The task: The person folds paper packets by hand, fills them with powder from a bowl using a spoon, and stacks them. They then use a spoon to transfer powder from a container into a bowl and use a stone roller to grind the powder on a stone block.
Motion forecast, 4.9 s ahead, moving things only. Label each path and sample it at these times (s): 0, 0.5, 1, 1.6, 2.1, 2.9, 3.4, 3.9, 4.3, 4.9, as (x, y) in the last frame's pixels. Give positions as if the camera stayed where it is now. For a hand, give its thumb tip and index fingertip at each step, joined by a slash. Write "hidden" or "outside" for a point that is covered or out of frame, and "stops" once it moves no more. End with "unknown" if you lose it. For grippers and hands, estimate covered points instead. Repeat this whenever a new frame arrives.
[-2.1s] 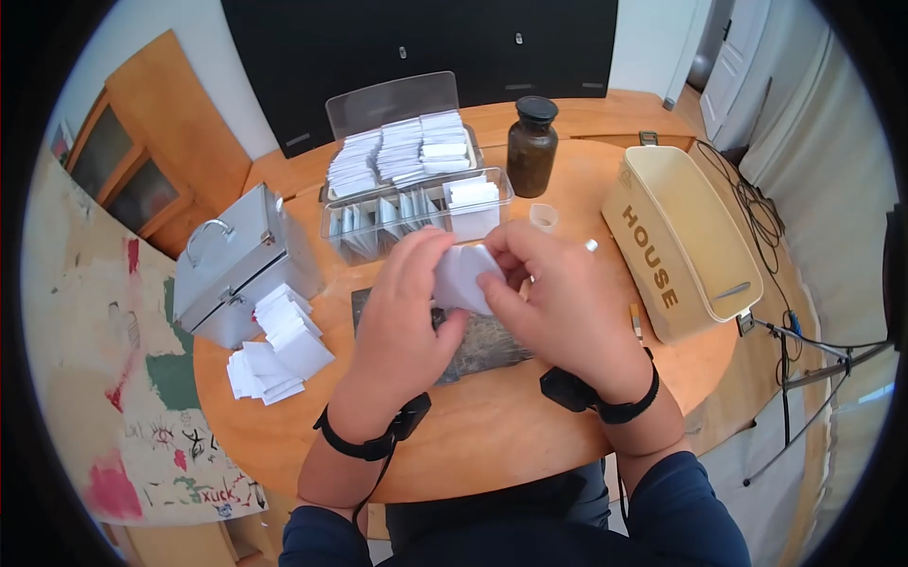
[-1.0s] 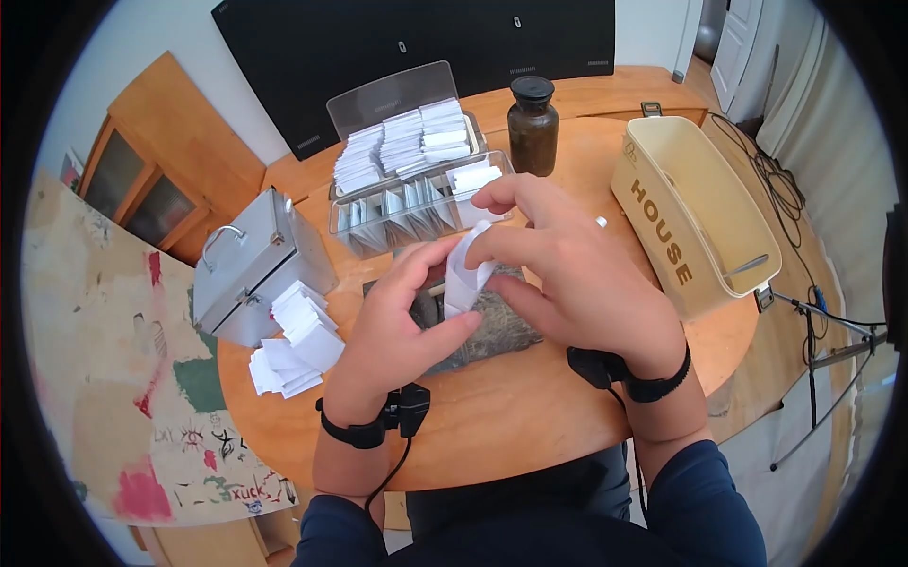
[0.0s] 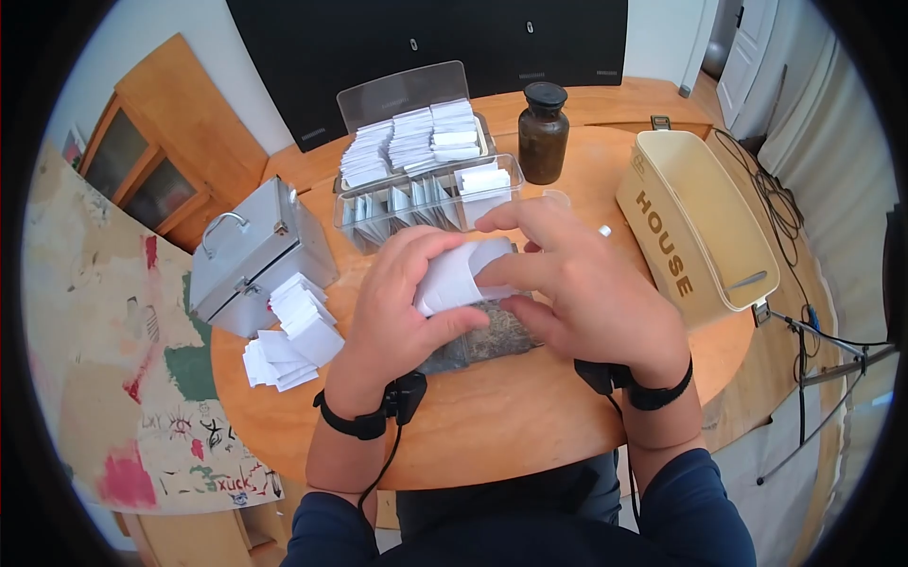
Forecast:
white paper packet: (461, 276) (523, 306) (530, 274) (537, 232) (519, 255) (292, 341) (267, 352) hidden hidden hidden
white paper packet: hidden hidden hidden hidden (344, 416) (344, 416) (344, 416) (359, 408) (322, 366) (447, 252)
left hand: (490, 326)/(459, 242) (530, 338)/(517, 273) (584, 311)/(585, 303) (534, 253)/(526, 205) (527, 262)/(538, 236) (261, 336)/(261, 317) (264, 352)/(260, 341) (370, 423)/(352, 381) (335, 375)/(323, 339) (405, 227)/(453, 199)
right hand: (517, 298)/(498, 283) (619, 197)/(623, 181) (746, 194)/(732, 178) (658, 197)/(659, 193) (552, 246)/(546, 227) (501, 316)/(496, 279) (494, 328)/(487, 290) (504, 324)/(497, 285) (501, 324)/(497, 285) (497, 297)/(469, 236)

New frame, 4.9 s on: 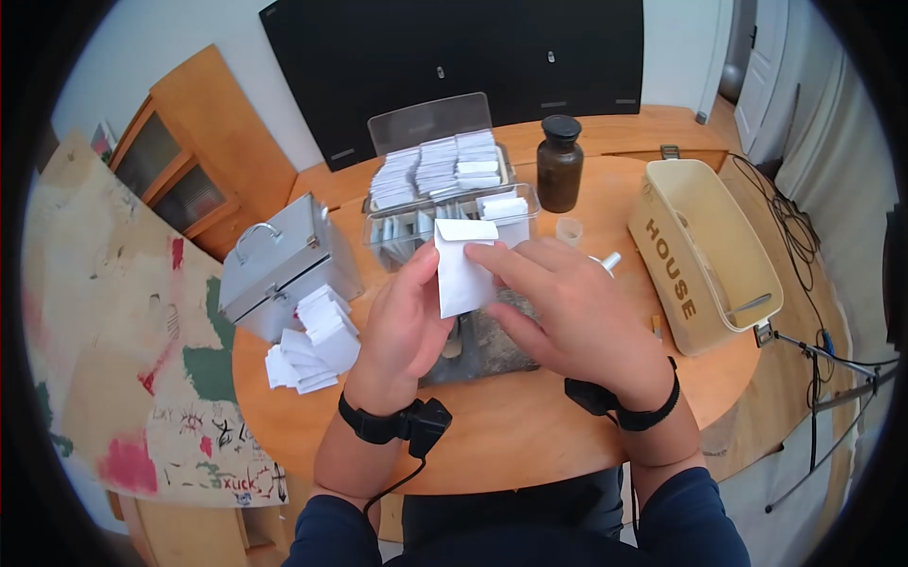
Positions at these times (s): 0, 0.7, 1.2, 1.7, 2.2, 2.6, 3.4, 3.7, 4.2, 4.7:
white paper packet: (464, 266) (473, 275) (475, 287) (524, 306) (580, 325) (611, 336) (470, 251) (478, 268) (467, 324) (299, 312)
left hand: (429, 246)/(472, 224) (469, 313)/(472, 247) (468, 320)/(469, 246) (493, 334)/(521, 276) (590, 340)/(602, 331) (585, 347)/(605, 322) (430, 237)/(480, 223) (431, 253)/(462, 259) (455, 301)/(458, 292) (292, 306)/(284, 283)
right hand: (506, 309)/(484, 255) (519, 285)/(508, 274) (552, 264)/(545, 254) (650, 225)/(645, 211) (744, 216)/(734, 197) (722, 213)/(712, 201) (505, 281)/(510, 223) (538, 239)/(536, 223) (481, 292)/(481, 259) (517, 273)/(512, 233)

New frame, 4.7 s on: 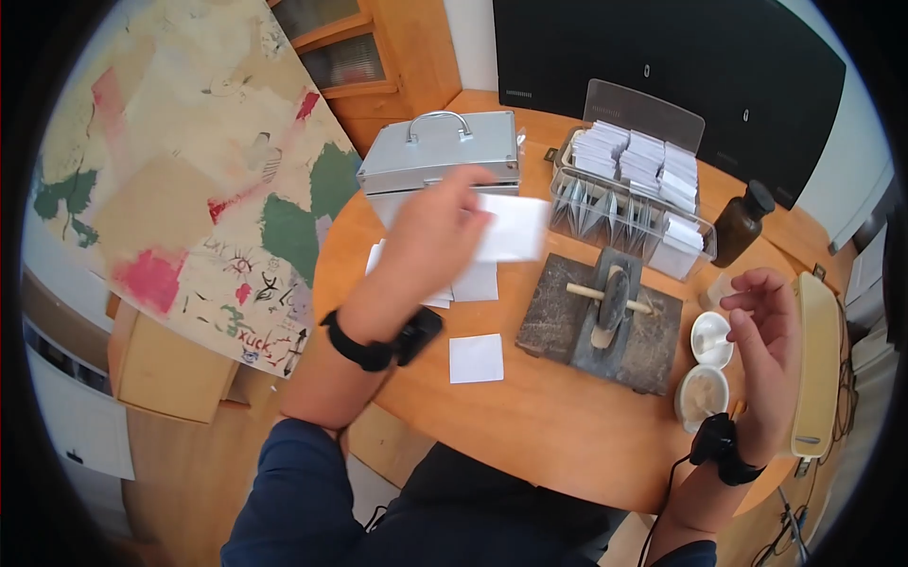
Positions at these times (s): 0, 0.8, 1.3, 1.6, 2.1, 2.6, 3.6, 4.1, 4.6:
white paper packet: (508, 228) (448, 265) hidden hidden hidden hidden hidden hidden hidden
white paper packet: (475, 359) (475, 359) (491, 351) (521, 301) (669, 292) (712, 323) (690, 325) (728, 400) (725, 379)
left hand: (484, 215)/(487, 187) (450, 273)/(445, 244) (475, 374)/(500, 331) (511, 331)/(530, 279) (653, 262)/(682, 264) (716, 313)/(732, 306) (684, 362)/(702, 297) (713, 405)/(749, 384) (708, 402)/(741, 375)
right hand: (733, 315)/(744, 279) (721, 330)/(730, 299) (721, 327)/(728, 299) (708, 333)/(719, 311) (716, 319)/(723, 286) (744, 297)/(742, 290) (802, 337)/(812, 323) unknown

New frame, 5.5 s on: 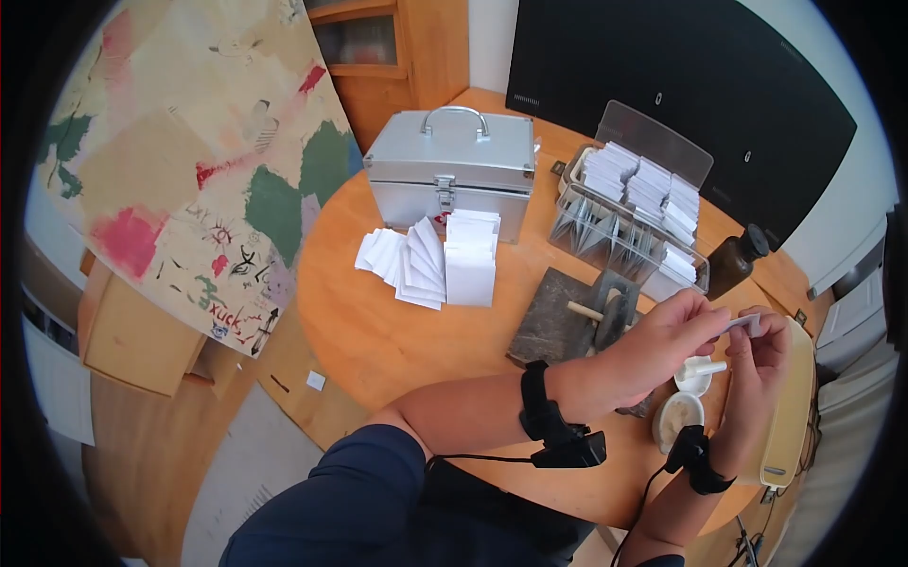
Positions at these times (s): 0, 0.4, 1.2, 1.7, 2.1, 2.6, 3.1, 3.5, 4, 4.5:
white paper packet: (738, 325) (720, 312) (515, 297) (415, 317) (409, 311) stops
left hand: (718, 314)/(719, 321) (707, 343)/(705, 307) (483, 276)/(499, 264) (407, 335)/(407, 302) (556, 316)/(552, 327) (500, 263)/(508, 284) stops
right hand: (736, 332)/(749, 327) (742, 328)/(735, 313) (715, 361)/(721, 335) (657, 400)/(665, 386) (711, 333)/(715, 327) (686, 280)/(688, 260) (683, 283)/(686, 265) (684, 279)/(683, 259) stops

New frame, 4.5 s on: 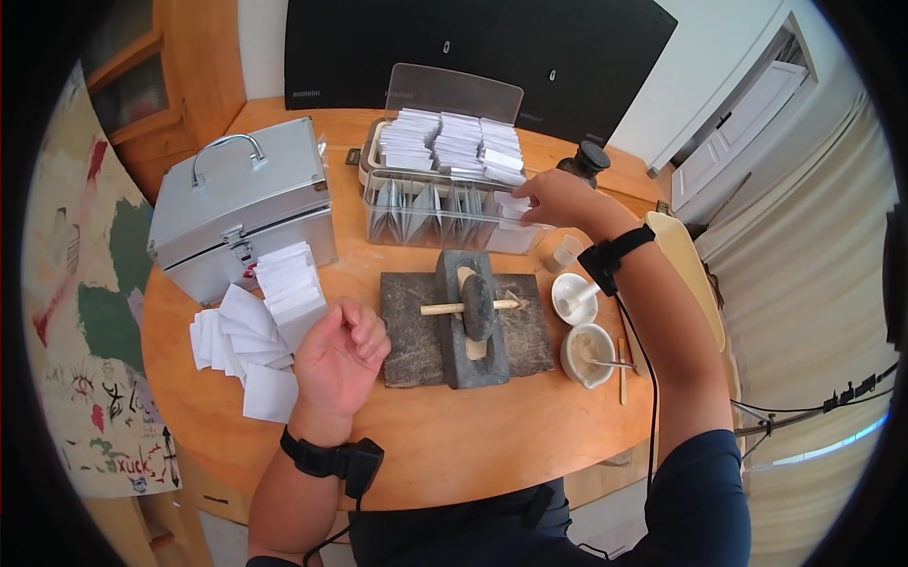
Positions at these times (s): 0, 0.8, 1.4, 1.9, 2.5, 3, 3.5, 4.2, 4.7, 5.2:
right hand: (526, 224)/(520, 200) (525, 225)/(524, 209) (527, 223)/(525, 207) (526, 220)/(522, 198) (525, 221)/(522, 200) (529, 226)/(526, 201) (526, 222)/(520, 203) (524, 204)/(519, 207) (526, 205)/(518, 212) (528, 222)/(521, 205)

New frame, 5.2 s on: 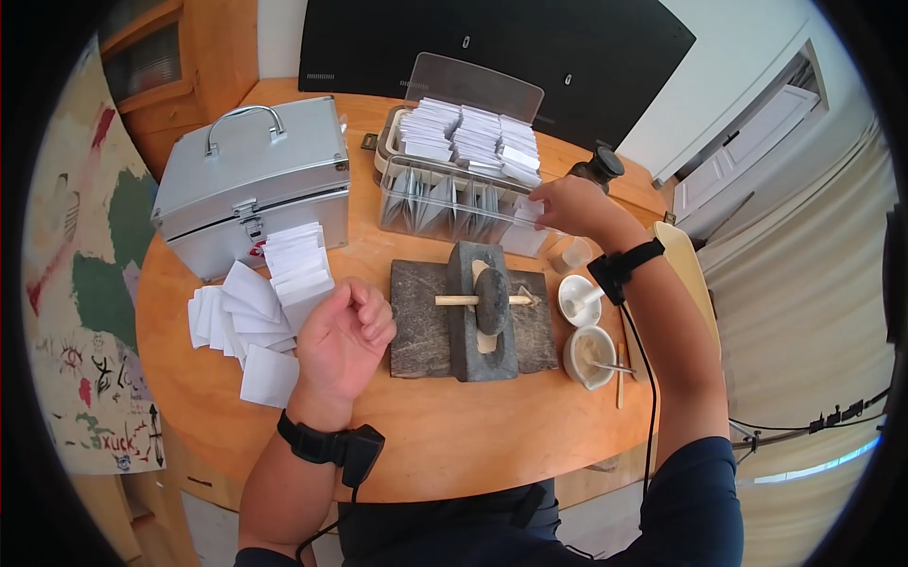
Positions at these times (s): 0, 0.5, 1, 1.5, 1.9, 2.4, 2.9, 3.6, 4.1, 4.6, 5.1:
stack of white paper packets: (526, 228) (526, 233) (575, 204) (520, 421) (512, 419) (513, 437) (546, 458) stops
white paper packet: hidden hidden hidden hidden hidden (496, 418) (529, 414) (552, 419) (552, 419) (560, 420) (559, 443)
right hand: (542, 222)/(535, 204) (541, 222)/(539, 215) (607, 212)/(605, 204) (540, 416)/(541, 420) (527, 408)/(530, 416) (525, 413)/(527, 414) (547, 409)/(555, 376) (566, 419)/(571, 388) (557, 417)/(565, 379) (564, 424)/(569, 386) (634, 392)/(635, 356)

